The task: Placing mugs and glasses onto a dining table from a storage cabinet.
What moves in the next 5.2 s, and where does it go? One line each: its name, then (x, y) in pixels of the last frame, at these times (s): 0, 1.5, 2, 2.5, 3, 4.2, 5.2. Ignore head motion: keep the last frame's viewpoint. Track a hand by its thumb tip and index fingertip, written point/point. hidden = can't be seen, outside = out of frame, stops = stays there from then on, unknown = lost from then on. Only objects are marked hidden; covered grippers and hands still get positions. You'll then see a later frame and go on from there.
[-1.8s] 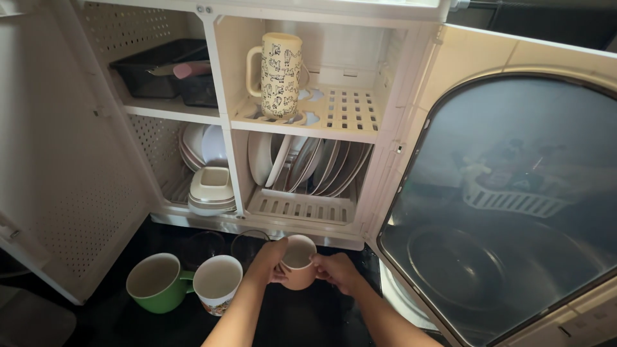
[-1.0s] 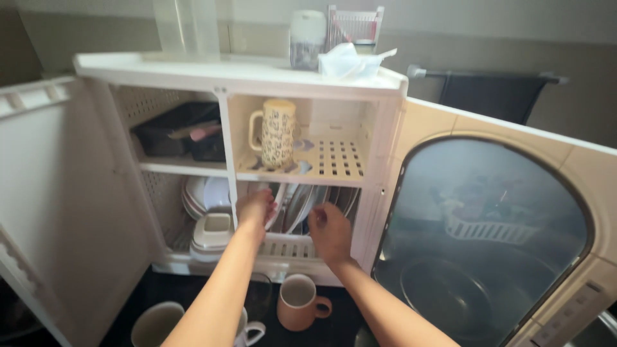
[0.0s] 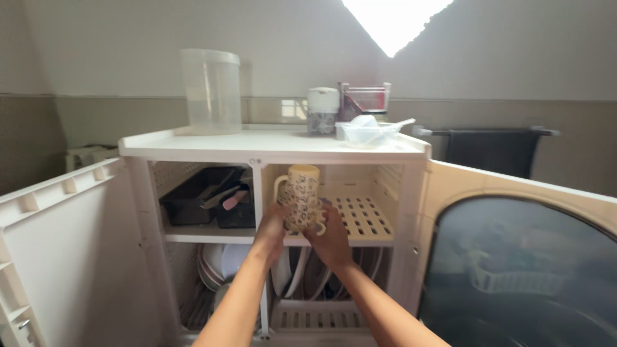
tall cream patterned mug: (302, 198) (289, 179) (289, 184) (310, 180) (316, 171) (324, 187) (323, 174)
left hand: (289, 207)/(299, 199) (276, 167)/(287, 166) (278, 170)/(285, 173) (296, 183)/(278, 170) (283, 168)/(286, 169) (299, 177)/(270, 151) (294, 158)/(265, 148)
right hand: (304, 228)/(324, 206) (292, 195)/(296, 158) (306, 178)/(304, 163) (302, 180)/(311, 184) (306, 172)/(324, 168) (328, 166)/(321, 175) (326, 160)/(325, 169)

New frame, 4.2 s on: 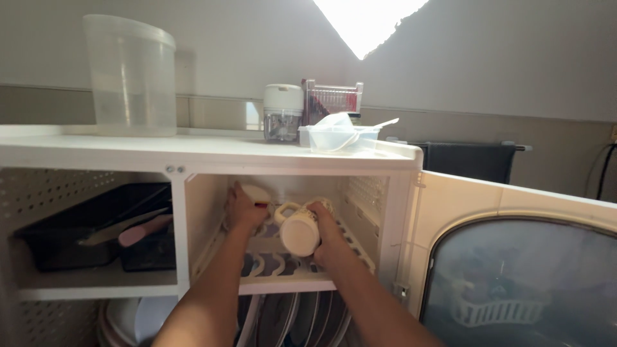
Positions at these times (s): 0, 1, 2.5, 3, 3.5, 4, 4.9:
tall cream patterned mug: (304, 228) (301, 213) (314, 308) outside outside outside outside
pale pink mug with yellow print: (251, 203) (250, 197) outside outside outside outside outside
left hand: (270, 213)/(234, 182) (265, 192)/(226, 179) (188, 332)/outside outside outside outside outside
right hand: (309, 204)/(299, 213) (307, 197)/(303, 205) (310, 307)/(303, 308) outside outside outside outside

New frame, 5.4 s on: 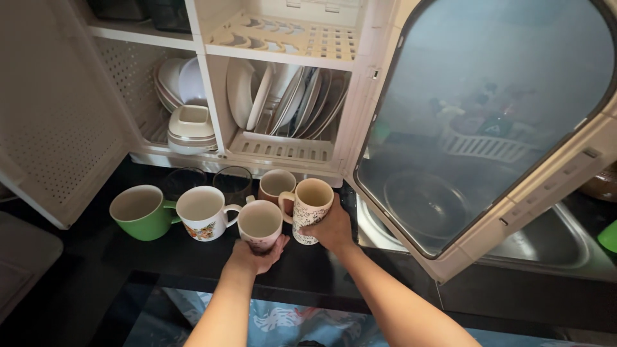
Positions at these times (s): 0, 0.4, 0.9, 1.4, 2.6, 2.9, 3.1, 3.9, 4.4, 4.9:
tall cream patterned mug: (311, 211) (311, 212) (300, 194) (300, 194) (300, 194) (300, 194) (300, 194) hidden hidden hidden
pale pink mug with yellow print: (260, 226) (261, 224) (251, 208) (251, 208) (251, 208) (251, 208) (251, 208) hidden hidden hidden
green mug: (141, 213) (141, 213) (141, 213) (141, 213) (109, 200) (28, 258) outside hidden hidden hidden
white mug with orange print: (202, 213) (202, 213) (202, 213) (192, 198) (189, 196) (142, 193) (83, 230) hidden hidden hidden
left hand: (247, 232)/(276, 234) (256, 232)/(279, 239) (219, 214)/(231, 242) (174, 205)/(177, 202) (131, 207)/(144, 220) (77, 247)/(88, 252) (18, 298)/(29, 301) unknown
right hand: (300, 231)/(323, 196) (297, 212)/(323, 174) (277, 200)/(281, 181) (215, 210)/(219, 181) (218, 194)/(220, 202) (175, 183)/(174, 189) (129, 207)/(130, 211) unknown

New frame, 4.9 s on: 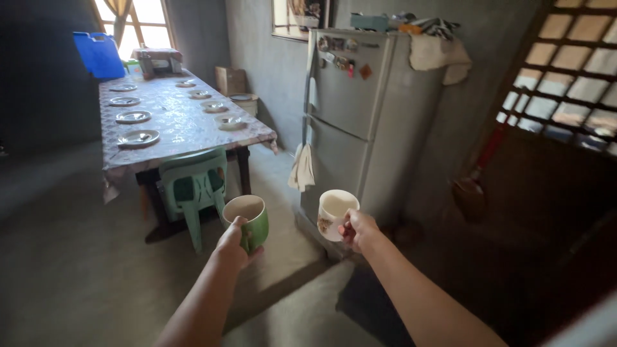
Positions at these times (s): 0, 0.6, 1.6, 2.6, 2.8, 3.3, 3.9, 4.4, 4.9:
green mug: (246, 221) (232, 152) (243, 100) (221, 81) (214, 79) (209, 76) (204, 80) (201, 85) (197, 81)
white mug with orange print: (336, 214) (289, 162) (277, 106) (240, 91) (234, 92) (218, 89) (201, 91) (195, 95) (192, 89)
left hand: (245, 219)/(246, 226) (232, 161)/(233, 167) (241, 109)/(241, 115) (217, 96)/(218, 101) (208, 98)/(209, 102) (196, 105)/(196, 110) (188, 117)/(186, 120) (185, 124)/(183, 129) (186, 131)/(183, 139)
right hand: (347, 215)/(351, 219) (299, 157)/(297, 160) (282, 105)/(279, 108) (245, 90)/(242, 92) (238, 90)/(236, 93) (223, 90)/(221, 93) (205, 91)/(202, 94) (199, 96)/(198, 99) (196, 91)/(195, 95)

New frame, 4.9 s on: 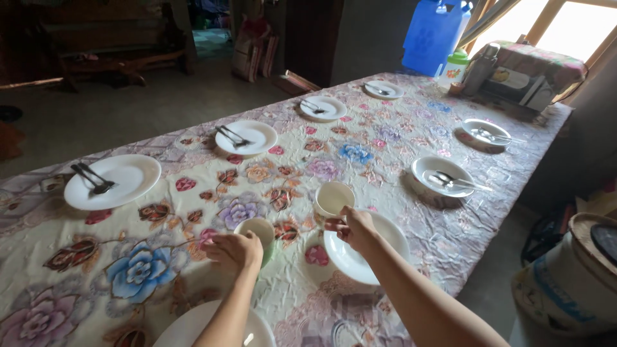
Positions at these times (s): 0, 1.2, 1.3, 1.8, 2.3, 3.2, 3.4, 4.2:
white mug with orange print: (334, 203) (340, 187) (339, 187) (336, 190) (333, 181) hidden hidden hidden
left hand: (252, 257)/(237, 263) (289, 229)/(288, 225) (289, 229)/(287, 226) (280, 219)/(278, 220) (219, 209)/(224, 208) outside outside outside
right hand: (341, 213)/(336, 216) (345, 191)/(339, 198) (345, 192)/(339, 200) (339, 190)/(348, 198) (293, 181)/(293, 176) outside outside outside

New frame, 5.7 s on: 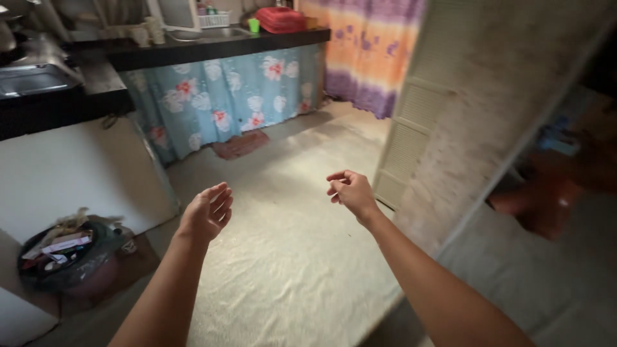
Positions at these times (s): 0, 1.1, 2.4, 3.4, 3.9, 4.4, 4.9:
tall cream patterned mug: (156, 32) (156, 32) (156, 32) (194, 58) (168, 40) (134, 41) (105, 54)
pale pink mug with yellow print: (141, 37) (141, 37) (141, 37) (177, 65) (145, 48) (117, 52) (128, 72)
left hand: (219, 187)/(224, 186) (182, 50)/(185, 50) (163, 31)/(157, 39) (187, 54)/(168, 49) (162, 33)/(139, 24) (141, 32)/(113, 21) (145, 49)/(123, 44)
right hand: (335, 182)/(329, 179) (245, 48)/(242, 48) (187, 32)/(189, 32) (189, 44)/(192, 37) (165, 18)/(170, 9) (143, 9)/outside (126, 14)/(109, 3)

